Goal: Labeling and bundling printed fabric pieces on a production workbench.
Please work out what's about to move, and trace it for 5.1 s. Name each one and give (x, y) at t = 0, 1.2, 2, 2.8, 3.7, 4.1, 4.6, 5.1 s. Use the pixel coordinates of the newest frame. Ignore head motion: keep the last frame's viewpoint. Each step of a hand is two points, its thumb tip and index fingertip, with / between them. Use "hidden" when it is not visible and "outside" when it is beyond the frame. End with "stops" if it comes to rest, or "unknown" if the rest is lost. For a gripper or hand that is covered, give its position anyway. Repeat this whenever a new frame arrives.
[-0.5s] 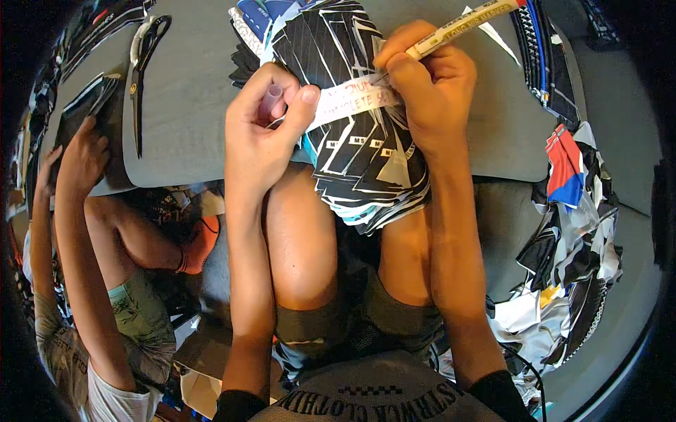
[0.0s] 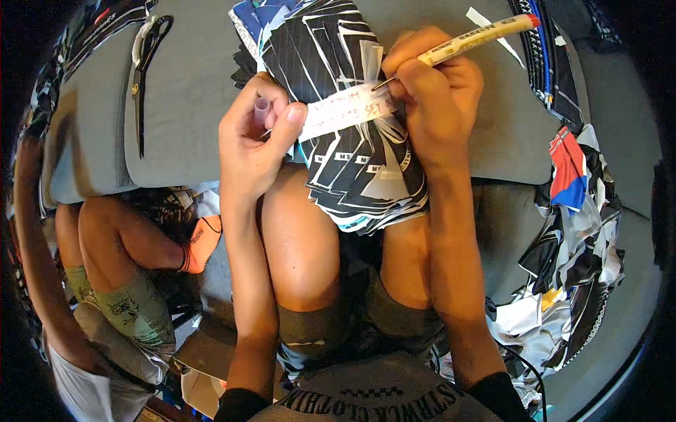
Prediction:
yellow marker with red end: (463, 44) (459, 45) (445, 39) (450, 37) (461, 45) (451, 41) (492, 52) (542, 327)
translucent marker cap: (261, 111) (260, 113) hidden (255, 116) (251, 118) (249, 118) (253, 112) (380, 321)
right hand: (399, 67)/(389, 68) (385, 79)/(377, 78) (380, 84)/(364, 83) (379, 72)/(373, 71) (384, 76)/(373, 73) (372, 81)/(371, 81) (438, 57)/(433, 42) (512, 329)/(513, 306)

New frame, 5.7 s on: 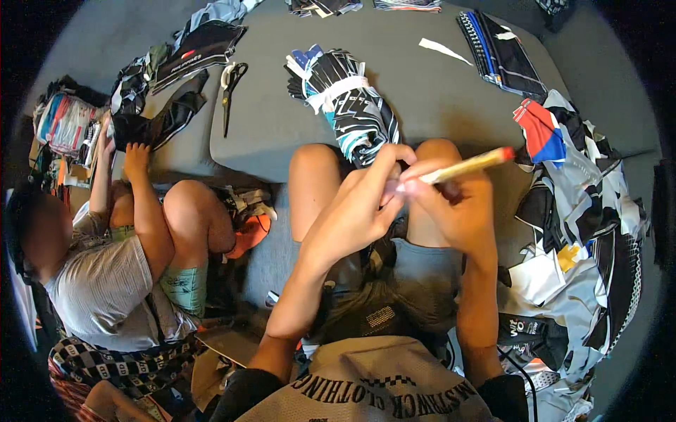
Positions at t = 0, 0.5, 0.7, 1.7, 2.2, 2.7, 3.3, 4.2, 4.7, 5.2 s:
yellow marker with red end: (456, 170) (414, 160) (481, 88) (404, 77) (405, 77) (398, 78) (404, 81) (449, 83) (421, 79) (404, 85)
translucent marker cap: (391, 190) (359, 192) hidden hidden hidden hidden hidden hidden hidden (351, 126)
left hand: (399, 197)/(406, 164) (370, 199)/(367, 172) (357, 139)/(347, 124) (357, 119)/(316, 107) (358, 118)/(318, 107) (355, 121)/(317, 105) (356, 122)/(319, 105) (344, 127)/(314, 113) (340, 115)/(325, 105) (358, 137)/(356, 119)
right hand: (418, 181)/(415, 171) (384, 180)/(379, 175) (468, 82)/(454, 74) (376, 87)/(370, 83) (381, 86)/(376, 82) (370, 90)/(366, 86) (373, 88)/(373, 83) (431, 83)/(426, 76) (403, 88)/(399, 83) (381, 113)/(377, 107)

